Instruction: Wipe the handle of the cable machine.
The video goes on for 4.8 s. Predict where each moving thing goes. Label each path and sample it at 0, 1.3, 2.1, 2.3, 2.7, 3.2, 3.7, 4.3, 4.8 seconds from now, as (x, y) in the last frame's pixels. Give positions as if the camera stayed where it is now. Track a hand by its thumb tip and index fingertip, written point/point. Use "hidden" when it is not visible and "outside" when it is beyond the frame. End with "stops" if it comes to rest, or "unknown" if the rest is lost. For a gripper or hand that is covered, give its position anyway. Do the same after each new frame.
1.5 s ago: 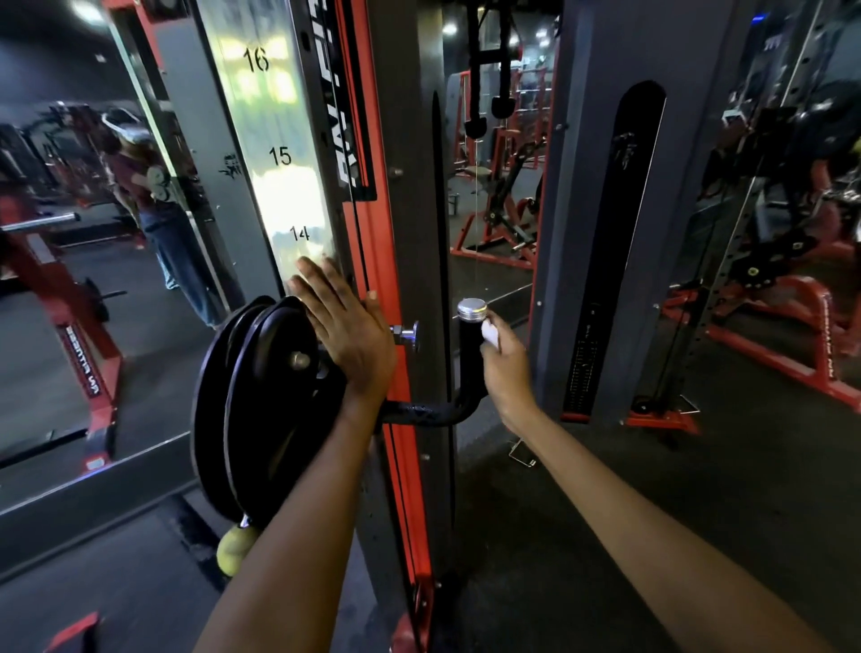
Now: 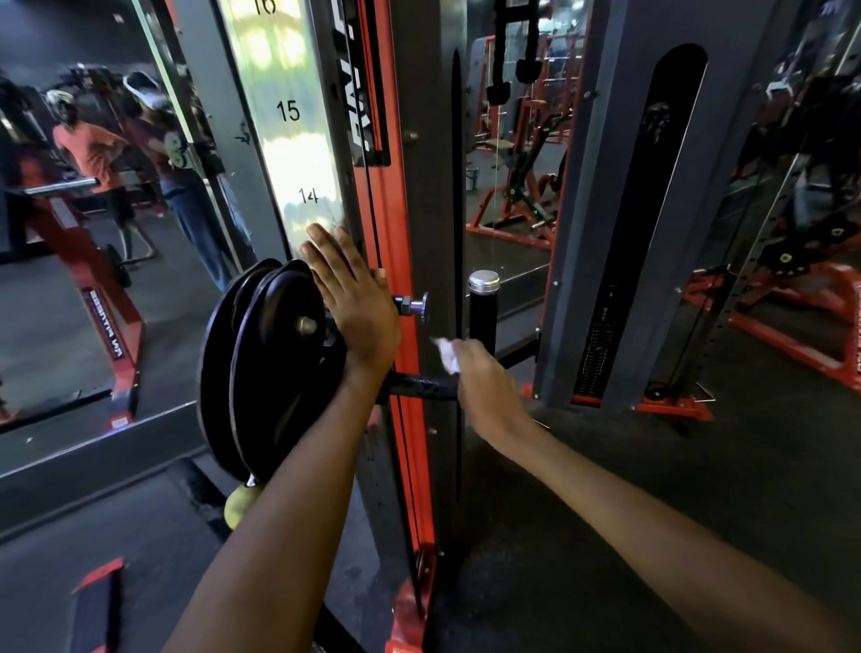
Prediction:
small white wipe: (447, 355) (417, 399) (470, 415) (405, 406) (449, 405) (489, 288) (451, 306) (454, 380) (613, 417)
left hand: (372, 261)/(328, 235) (375, 264)/(331, 234) (377, 270)/(331, 238) (375, 269)/(330, 236) (379, 271)/(334, 237) (377, 270)/(332, 237) (377, 270)/(331, 237) (381, 274)/(340, 241) (520, 333)/(491, 284)
right hand: (448, 374)/(447, 355) (466, 418)/(436, 403) (462, 424)/(461, 408) (394, 417)/(398, 397) (452, 410)/(448, 389) (494, 325)/(498, 283) (488, 323)/(468, 294) (483, 414)/(462, 400) (630, 406)/(621, 398)

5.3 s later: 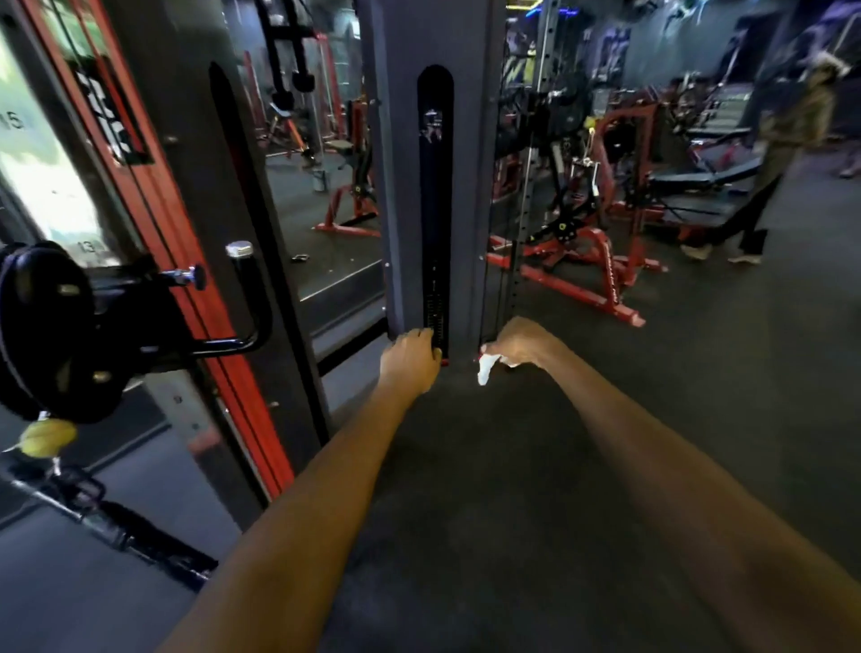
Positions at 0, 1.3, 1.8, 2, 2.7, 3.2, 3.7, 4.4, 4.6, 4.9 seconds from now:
small white wipe: (487, 366) (584, 248) (563, 204) (559, 183) (559, 106) (557, 128) (553, 134) (565, 131) (569, 101) (555, 137)
left hand: (435, 345)/(429, 329) (550, 245)/(542, 244) (538, 212)/(531, 215) (528, 198)/(523, 200) (535, 140)/(532, 130) (543, 117)/(540, 104) stops
right hand: (483, 356)/(502, 365) (583, 244)/(582, 244) (562, 200)/(560, 196) (555, 173)/(556, 180) (565, 106)/(562, 103) (552, 136)/(550, 134) (549, 141)/(549, 141) (564, 131)/(560, 131) (567, 107)/(562, 102) (559, 141)/(554, 137)

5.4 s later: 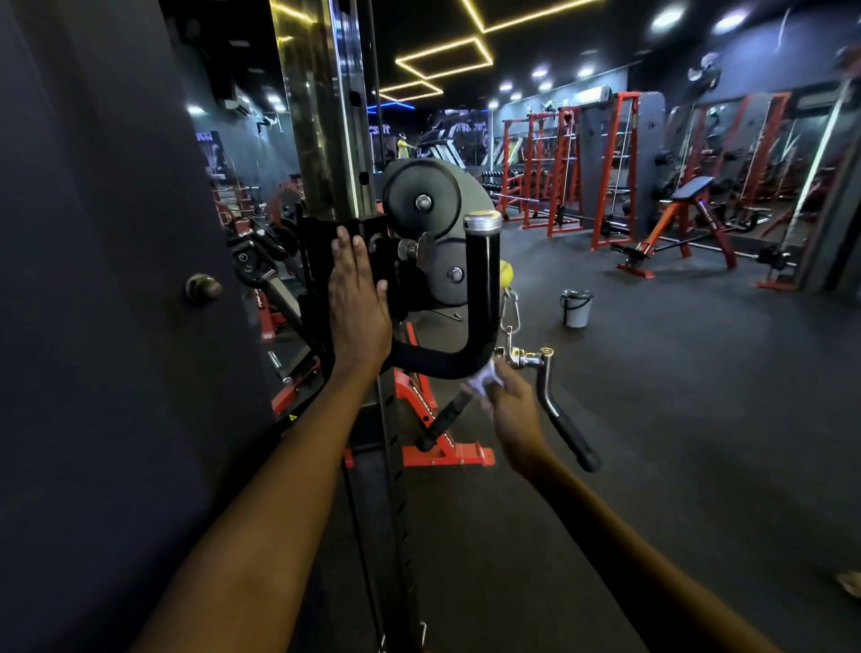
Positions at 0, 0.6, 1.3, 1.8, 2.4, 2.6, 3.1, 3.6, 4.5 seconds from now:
small white wipe: (483, 378) (476, 374) (452, 367) (411, 329) (400, 337) (436, 399) (410, 376) (421, 379) (431, 361)
right hand: (481, 379)/(463, 366) (494, 418)/(472, 368) (454, 378)/(442, 370) (425, 346)/(410, 328) (422, 400)/(412, 384) (455, 427)/(442, 413) (422, 373)/(409, 359) (438, 367)/(411, 365) (441, 392)/(432, 381)

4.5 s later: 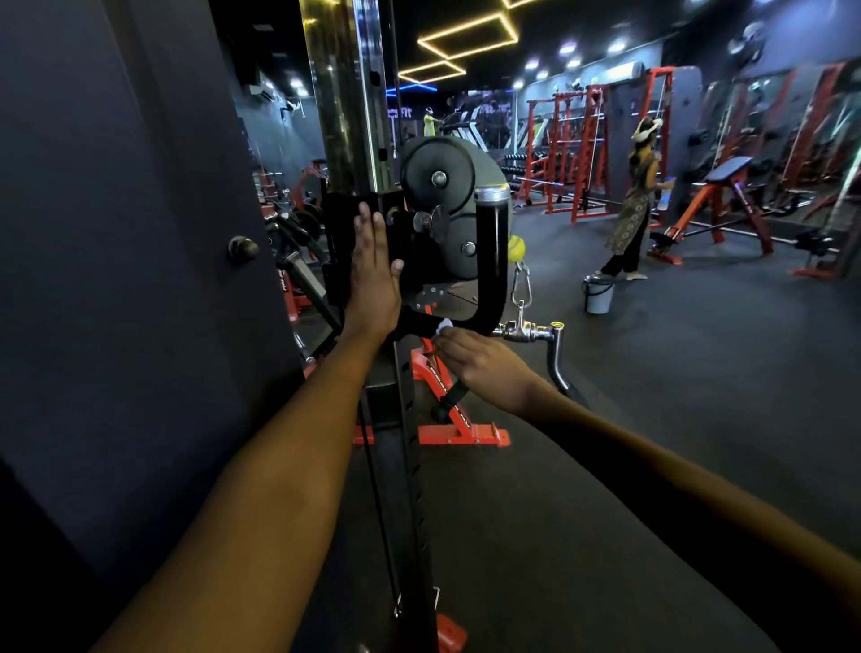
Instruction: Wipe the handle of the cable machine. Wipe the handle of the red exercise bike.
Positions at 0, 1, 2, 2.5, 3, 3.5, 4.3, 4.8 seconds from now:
small white wipe: (444, 327) (515, 268) (722, 509) outside (807, 437) (701, 351) (531, 291) (444, 279)
left hand: (396, 256)/(370, 214) (398, 259)/(370, 218) (605, 541)/(571, 526) (786, 581)/(737, 538) (747, 442)/(714, 421) (681, 359)/(656, 348) (528, 299)/(509, 299) (442, 282)/(428, 283)
right hand: (453, 356)/(444, 346) (509, 270)/(498, 261) (722, 510)/(728, 510) outside (804, 438)/(816, 450) (702, 349)/(706, 354) (534, 290)/(531, 293) (446, 279)/(443, 282)

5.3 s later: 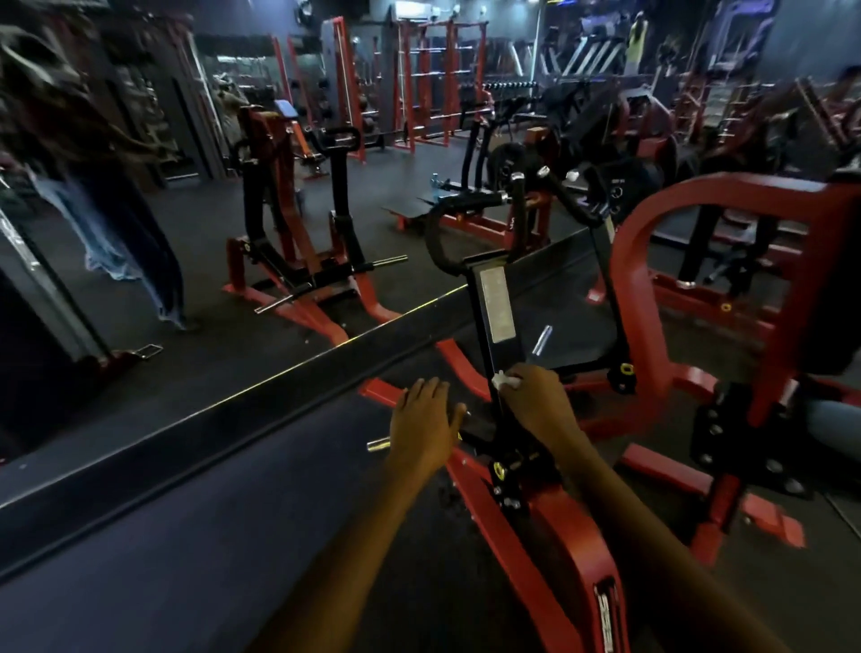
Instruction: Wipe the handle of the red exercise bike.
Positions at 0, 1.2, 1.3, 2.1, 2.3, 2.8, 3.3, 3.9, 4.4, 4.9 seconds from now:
small white wipe: (504, 381) (537, 200) (526, 182) (528, 197) (529, 200) (530, 209) (512, 214) (511, 190) (511, 190) (517, 196)
left hand: (460, 399)/(445, 374) (501, 248)/(497, 249) (500, 247)/(495, 250) (501, 249)/(495, 245) (501, 249)/(492, 250) stops
right hand: (499, 382)/(508, 397) (540, 204)/(534, 202) (531, 185)/(525, 181) (519, 209)/(514, 207) (530, 205)/(520, 202) (530, 211)/(524, 215) (526, 217)/(519, 214) (525, 203)/(511, 188) (529, 211)/(519, 205) (506, 257)/(498, 251)

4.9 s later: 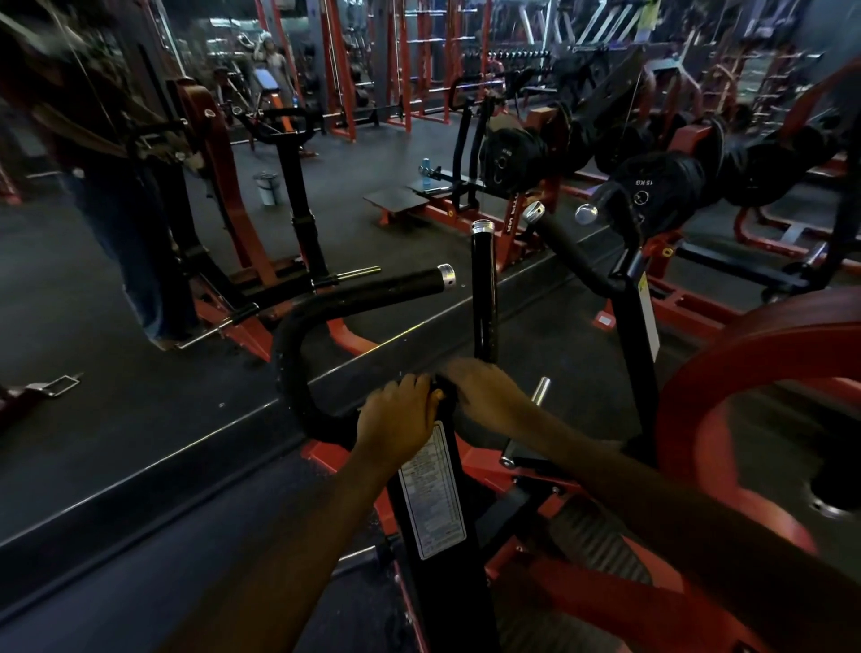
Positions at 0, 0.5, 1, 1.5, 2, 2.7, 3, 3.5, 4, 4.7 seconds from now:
small white wipe: (480, 268) (490, 283) (501, 297) (517, 338) (469, 327) (492, 367) (457, 371) (477, 249) (469, 247) (498, 272)
right hand: (454, 393)/(440, 376) (492, 286)/(483, 253) (505, 315)/(505, 290) (517, 342)/(516, 331) (488, 322)/(472, 325) (499, 369)/(499, 358) (469, 406)/(461, 384) (467, 249)/(462, 246) (476, 251)/(467, 230) (497, 273)/(491, 275)

